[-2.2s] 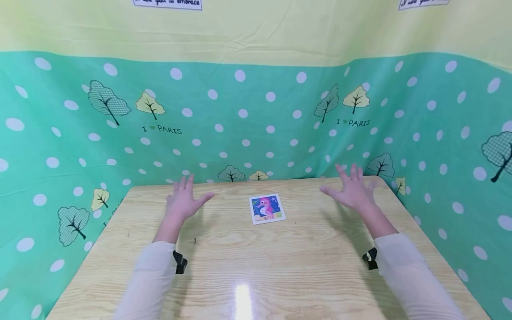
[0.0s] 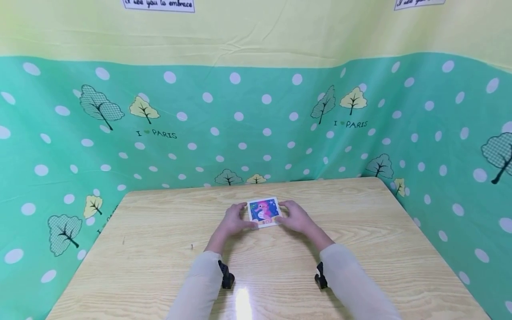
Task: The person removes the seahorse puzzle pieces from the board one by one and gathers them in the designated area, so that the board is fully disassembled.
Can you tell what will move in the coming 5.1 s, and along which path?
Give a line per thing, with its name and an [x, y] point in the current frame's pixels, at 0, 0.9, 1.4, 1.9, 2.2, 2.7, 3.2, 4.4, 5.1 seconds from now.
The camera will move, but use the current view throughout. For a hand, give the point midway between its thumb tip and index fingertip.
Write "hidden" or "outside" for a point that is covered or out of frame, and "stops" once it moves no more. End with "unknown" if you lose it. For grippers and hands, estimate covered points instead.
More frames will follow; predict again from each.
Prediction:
seahorse puzzle board: [265, 212] [266, 214] [269, 221] [271, 230] [272, 235] stops
blue starry puzzle piece: [271, 204] [272, 206] [276, 212] [279, 220] [280, 225] stops
pink seahorse head puzzle piece: [263, 205] [263, 207] [267, 214] [269, 222] [270, 227] stops
left hand: [248, 215] [250, 221] [254, 230] [255, 238] [255, 244] [255, 247] [255, 248] [270, 242] [274, 243]
right hand: [275, 212] [274, 219] [278, 226] [281, 236] [282, 242] [284, 246] unknown

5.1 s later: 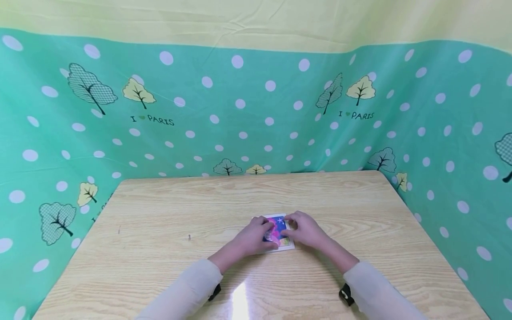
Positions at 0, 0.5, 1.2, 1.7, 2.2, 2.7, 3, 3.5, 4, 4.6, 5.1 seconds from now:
right hand: [280, 228] [279, 224] [278, 223] [279, 223] [279, 222] [278, 221] [278, 222] [279, 220] stops

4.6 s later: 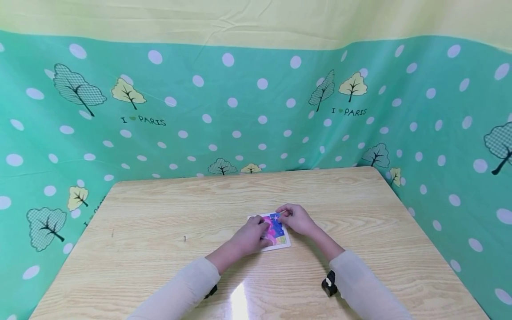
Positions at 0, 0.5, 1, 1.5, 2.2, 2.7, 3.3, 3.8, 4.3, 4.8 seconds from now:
blue starry puzzle piece: [275, 218] [275, 217] [277, 215] [286, 211] [298, 208] [307, 205] [313, 204] [321, 203] [327, 203] [332, 203]
right hand: [275, 217] [275, 216] [278, 214] [287, 209] [299, 205] [309, 203] [316, 201] [323, 199] [330, 200] [335, 200]

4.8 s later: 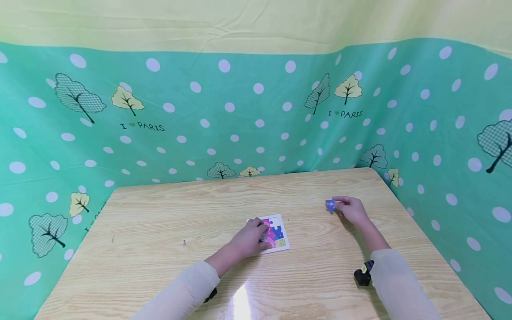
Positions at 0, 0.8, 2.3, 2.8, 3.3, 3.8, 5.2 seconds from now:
right hand: [334, 201] [336, 203] [334, 206] [322, 204] [303, 208] [291, 212] [268, 224]

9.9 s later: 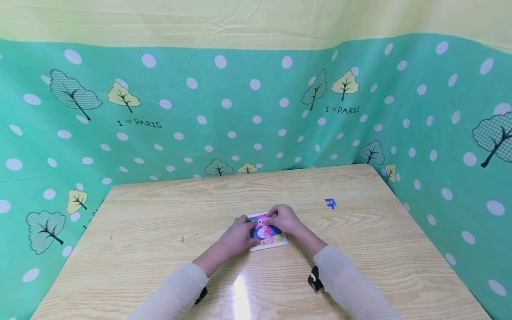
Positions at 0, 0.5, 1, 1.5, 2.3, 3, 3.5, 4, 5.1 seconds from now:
right hand: [263, 222] [263, 220] [261, 219] [261, 219] [262, 218] [263, 217] [262, 217] [262, 216] [271, 211]

